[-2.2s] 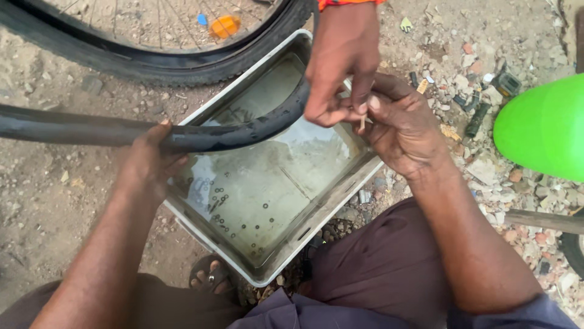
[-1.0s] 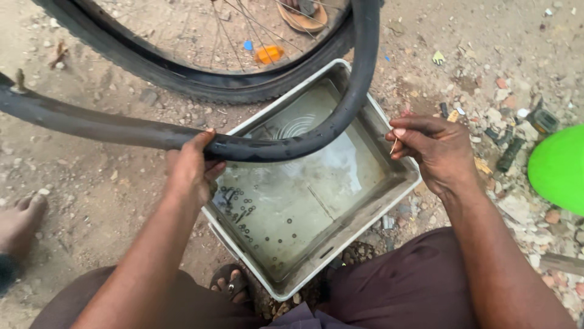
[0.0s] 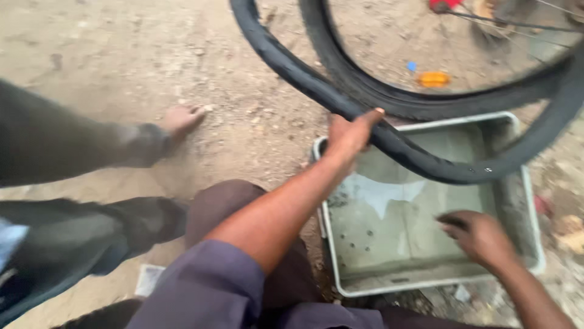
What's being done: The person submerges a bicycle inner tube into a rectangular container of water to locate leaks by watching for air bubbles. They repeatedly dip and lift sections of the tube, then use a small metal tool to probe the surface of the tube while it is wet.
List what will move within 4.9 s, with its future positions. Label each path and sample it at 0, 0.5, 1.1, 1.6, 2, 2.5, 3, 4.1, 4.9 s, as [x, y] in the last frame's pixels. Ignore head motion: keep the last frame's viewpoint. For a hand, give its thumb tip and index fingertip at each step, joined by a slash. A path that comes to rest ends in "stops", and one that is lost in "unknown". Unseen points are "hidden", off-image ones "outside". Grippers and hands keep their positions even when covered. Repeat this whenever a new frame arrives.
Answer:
black bicycle inner tube: [397, 146] [390, 200] [381, 182] [383, 188] [402, 172] [452, 161] [431, 165] [448, 152] [444, 156]
left hand: [379, 111]/[366, 115] [382, 181]/[369, 194] [368, 173]/[347, 192] [369, 176]/[351, 196] [395, 168]/[368, 144] [437, 136]/[430, 127] [426, 127]/[412, 130] [441, 121]/[433, 122] [446, 126]/[436, 127]
right hand: [447, 226]/[444, 216] [459, 228]/[452, 223] [431, 220]/[422, 217] [432, 221]/[426, 218] [418, 250]/[414, 248] [416, 249]/[411, 247] [493, 181]/[484, 169] [442, 225]/[431, 220] [499, 179]/[491, 166]

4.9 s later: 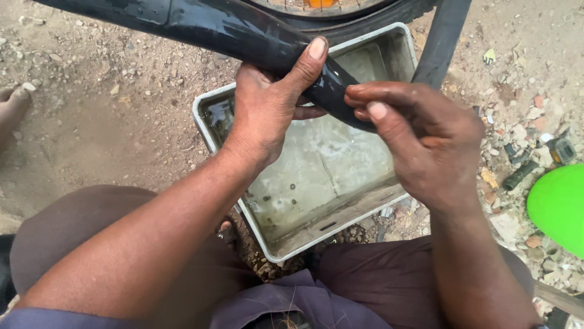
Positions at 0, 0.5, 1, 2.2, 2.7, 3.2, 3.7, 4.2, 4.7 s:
black bicycle inner tube: [328, 87] [332, 85] [329, 89] [320, 77] [320, 71] [316, 69] [321, 74] [321, 72] [330, 83]
left hand: [318, 47]/[315, 50] [308, 37]/[307, 45] [310, 40]/[302, 44] [300, 26]/[299, 43] [302, 26]/[300, 41] [295, 20]/[293, 34] [304, 32]/[302, 40] [298, 29]/[299, 39] [310, 47]/[311, 52]
right hand: [382, 106]/[372, 91] [314, 181]/[310, 180] [400, 89]/[385, 77] [339, 141]/[332, 135] [329, 137]/[325, 132] [332, 133]/[327, 127] [330, 130]/[325, 125] [303, 176]/[294, 169] [342, 166]/[330, 157]

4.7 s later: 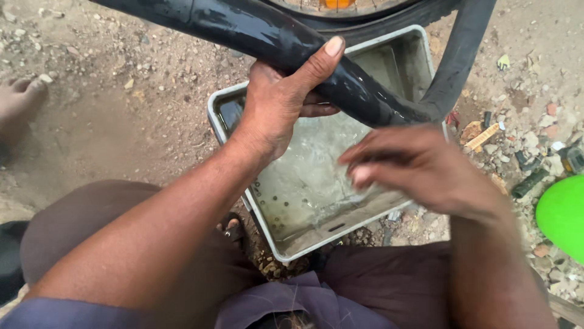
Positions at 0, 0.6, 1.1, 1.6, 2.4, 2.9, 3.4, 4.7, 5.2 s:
black bicycle inner tube: [349, 88] [357, 98] [357, 99] [311, 136] [292, 124] [303, 124] [371, 97] [328, 68] [324, 63]
left hand: [331, 51]/[330, 55] [345, 60]/[340, 67] [343, 64]/[336, 68] [294, 122]/[293, 143] [277, 119]/[271, 146] [288, 116]/[269, 111] [371, 89]/[367, 48] [358, 59]/[345, 65] [359, 61]/[344, 62]
right hand: [355, 171]/[343, 161] [427, 89]/[420, 79] [428, 109]/[424, 96] [364, 160]/[357, 162] [342, 140]/[342, 140] [344, 155]/[339, 154] [412, 164]/[400, 150] [403, 99]/[397, 85] [385, 116]/[391, 100]

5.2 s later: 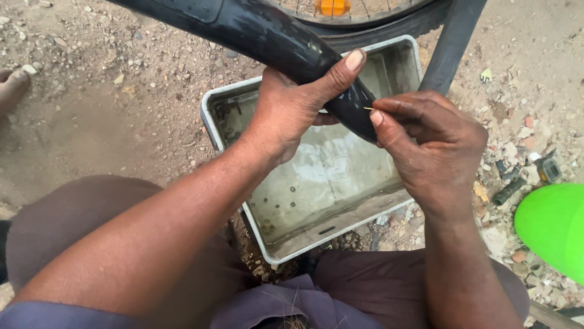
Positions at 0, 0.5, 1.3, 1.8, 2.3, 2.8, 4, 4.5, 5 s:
black bicycle inner tube: [319, 66] [317, 62] [315, 69] [317, 66] [341, 97] [283, 90] [264, 119] [273, 113] [248, 121]
small thin probing stick: [370, 109] [367, 105] [358, 112] hidden hidden hidden hidden hidden hidden
left hand: [354, 64]/[338, 66] [359, 65]/[340, 67] [359, 75]/[340, 78] [358, 73]/[337, 71] [328, 57]/[314, 51] [252, 70]/[225, 74] [135, 1]/outside outside unknown
right hand: [377, 119]/[383, 104] [371, 113]/[381, 106] [358, 115]/[369, 110] [361, 114]/[367, 104] [491, 68]/[497, 62] outside outside unknown

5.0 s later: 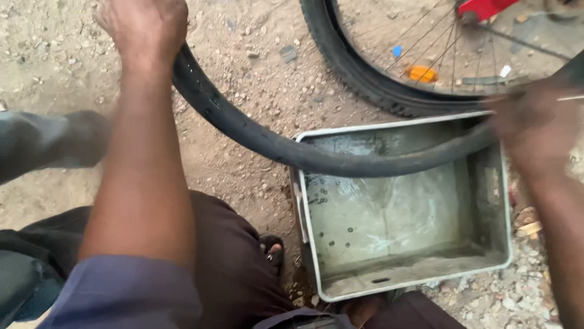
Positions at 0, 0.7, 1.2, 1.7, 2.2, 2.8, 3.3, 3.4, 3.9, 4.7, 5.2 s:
black bicycle inner tube: [315, 160] [363, 201] [355, 188] [363, 193] [350, 185] [341, 180] [348, 180] [349, 180] [348, 184] [360, 196] [354, 186]
right hand: [483, 118]/[503, 109] [522, 251]/[538, 230] [510, 240]/[524, 218] [487, 240]/[489, 221] [436, 205]/[423, 186] [429, 199]/[418, 180] [424, 196]/[416, 178] [422, 195]/[414, 176] [411, 209]/[414, 189] [458, 227]/[453, 198] [443, 215]/[443, 195]

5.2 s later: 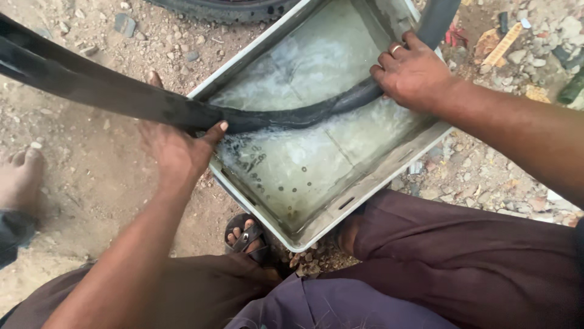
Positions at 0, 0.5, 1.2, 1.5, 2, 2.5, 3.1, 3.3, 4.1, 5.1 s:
black bicycle inner tube: [278, 119] [282, 118] [260, 112] [249, 114] [260, 112] [258, 100] [253, 111] [244, 98] [280, 124] [293, 119]
left hand: [225, 132]/[148, 81] [227, 129]/[145, 80] [158, 108]/[117, 87] [118, 106]/[60, 82] [169, 105]/[128, 99] [38, 84]/[5, 79] [68, 84]/outside [14, 78]/outside [66, 27]/[51, 22] [180, 105]/[153, 85]
right hand: [387, 92]/[379, 71] [378, 81]/[371, 64] [339, 79]/[330, 63] [331, 89]/[320, 66] outside unknown

